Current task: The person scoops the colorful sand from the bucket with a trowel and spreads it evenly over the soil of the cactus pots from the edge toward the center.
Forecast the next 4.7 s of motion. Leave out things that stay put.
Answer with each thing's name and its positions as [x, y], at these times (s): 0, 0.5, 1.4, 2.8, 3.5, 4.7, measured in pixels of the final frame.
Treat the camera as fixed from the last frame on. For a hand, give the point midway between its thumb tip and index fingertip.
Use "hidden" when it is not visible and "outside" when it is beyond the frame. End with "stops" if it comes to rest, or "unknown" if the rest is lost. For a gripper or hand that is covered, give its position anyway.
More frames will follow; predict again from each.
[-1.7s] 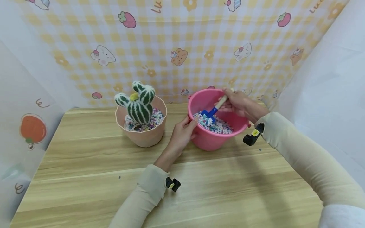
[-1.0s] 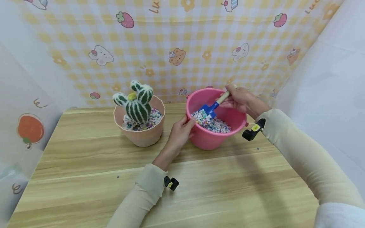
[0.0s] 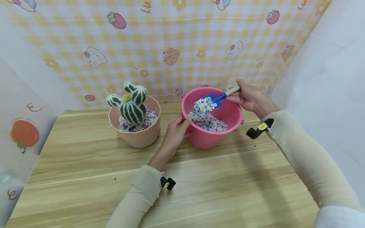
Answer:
blue trowel with wooden handle: [217, 99] [218, 97] [214, 94] [195, 94] [190, 96] [182, 97]
left hand: [186, 114] [185, 114] [105, 126] [110, 108] [109, 112] [106, 115]
right hand: [232, 83] [234, 83] [232, 80] [212, 80] [206, 80] [200, 81]

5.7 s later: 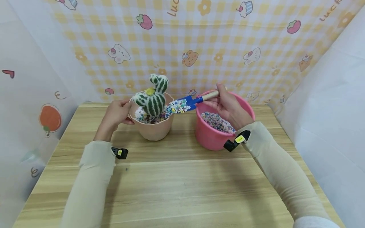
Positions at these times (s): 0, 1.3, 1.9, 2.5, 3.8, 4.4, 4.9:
blue trowel with wooden handle: [195, 101] [188, 105] [187, 105] [187, 106] [187, 106] [183, 106] [181, 107]
left hand: [129, 101] [130, 108] [133, 111] [132, 111] [140, 112] stops
right hand: [210, 87] [204, 90] [203, 90] [202, 90] [202, 90] [198, 89] [195, 89]

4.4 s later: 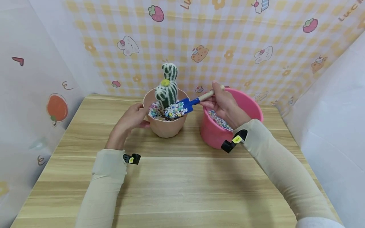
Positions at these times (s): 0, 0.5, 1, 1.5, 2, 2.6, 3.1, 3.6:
blue trowel with wooden handle: [191, 103] [189, 104] [190, 104] [194, 101] [204, 94] [239, 93] [233, 107] [232, 107]
right hand: [208, 86] [205, 86] [204, 85] [208, 81] [224, 73] [253, 69] [237, 87] [237, 92]

